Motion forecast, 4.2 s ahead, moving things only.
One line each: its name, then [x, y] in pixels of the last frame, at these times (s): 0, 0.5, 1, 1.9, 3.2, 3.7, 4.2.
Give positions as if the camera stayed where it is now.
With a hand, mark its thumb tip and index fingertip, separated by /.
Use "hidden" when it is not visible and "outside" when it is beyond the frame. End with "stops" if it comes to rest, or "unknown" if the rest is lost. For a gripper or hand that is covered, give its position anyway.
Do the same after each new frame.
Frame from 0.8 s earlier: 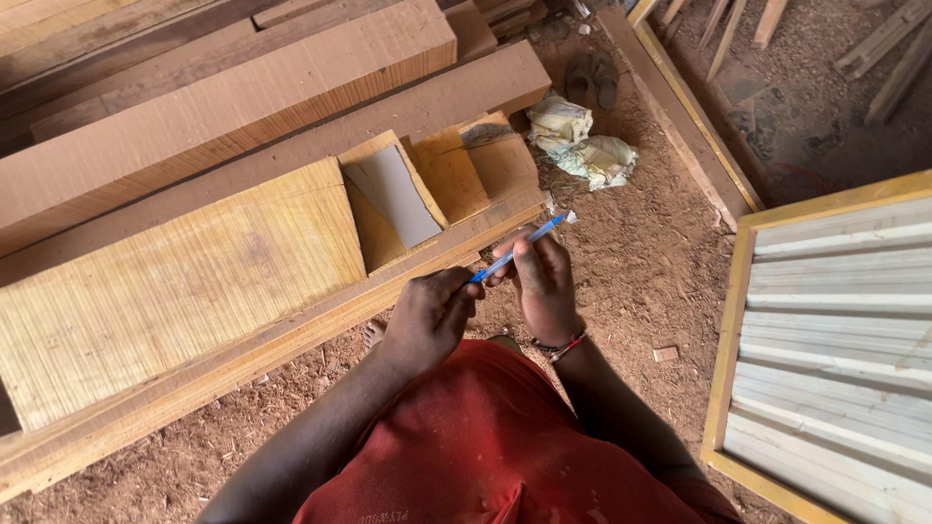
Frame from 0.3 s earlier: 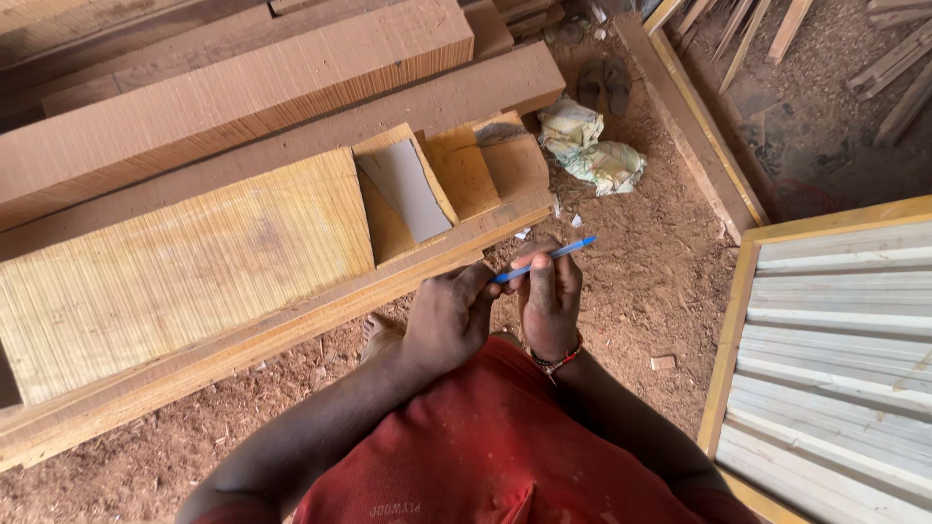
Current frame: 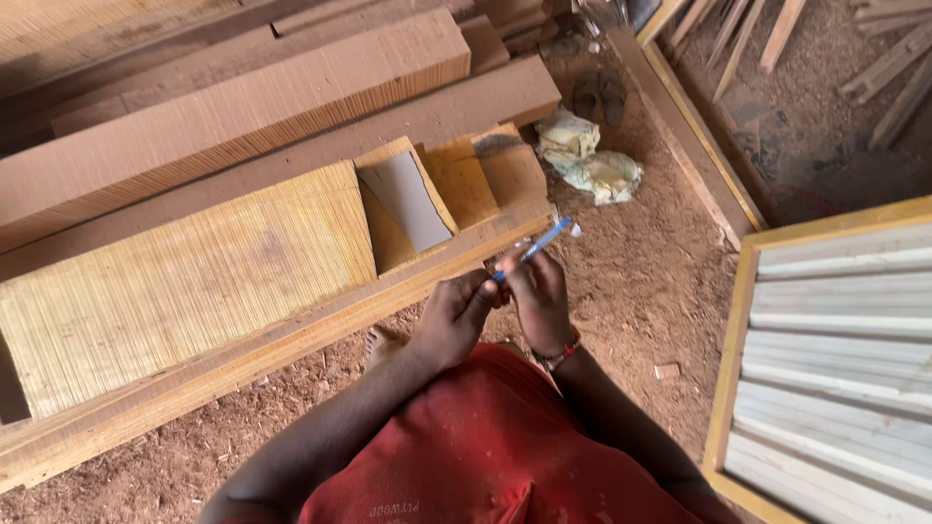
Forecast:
blue pen cap: [498, 277] [495, 277] [496, 268] [491, 270] [471, 267] [476, 274] [478, 286]
left hand: [496, 283]/[499, 296] [485, 274]/[484, 308] [491, 275]/[487, 290] [486, 271]/[485, 289] [465, 275]/[473, 287] [473, 281]/[477, 298] [472, 290]/[477, 309]
right hand: [511, 260]/[502, 271] [508, 262]/[503, 279] [509, 258]/[507, 278] [494, 272]/[494, 277] [509, 260]/[511, 264] [502, 269]/[501, 269] [496, 281]/[494, 284]

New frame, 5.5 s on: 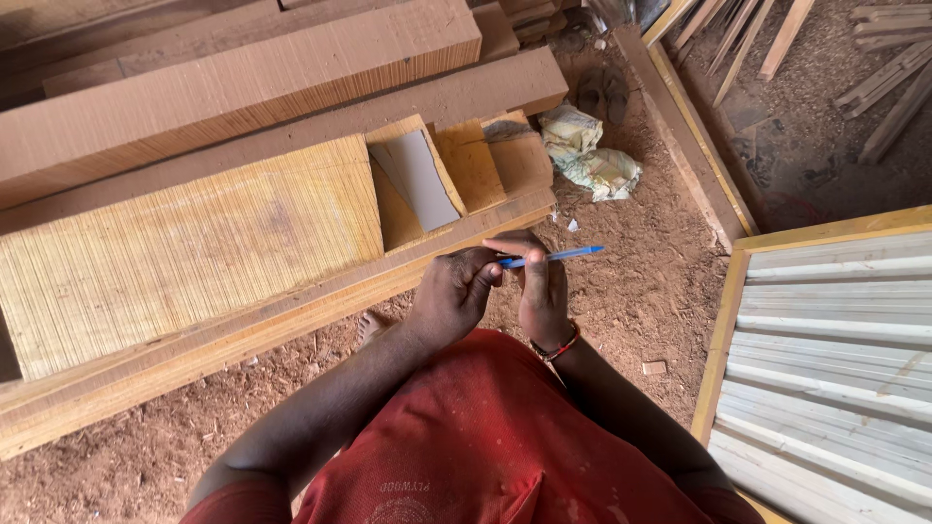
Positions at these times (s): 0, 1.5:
blue ballpoint pen: [552, 258] [606, 215]
left hand: [500, 268]/[494, 280] [593, 249]/[592, 235]
right hand: [537, 247]/[491, 243] [711, 255]/[688, 276]

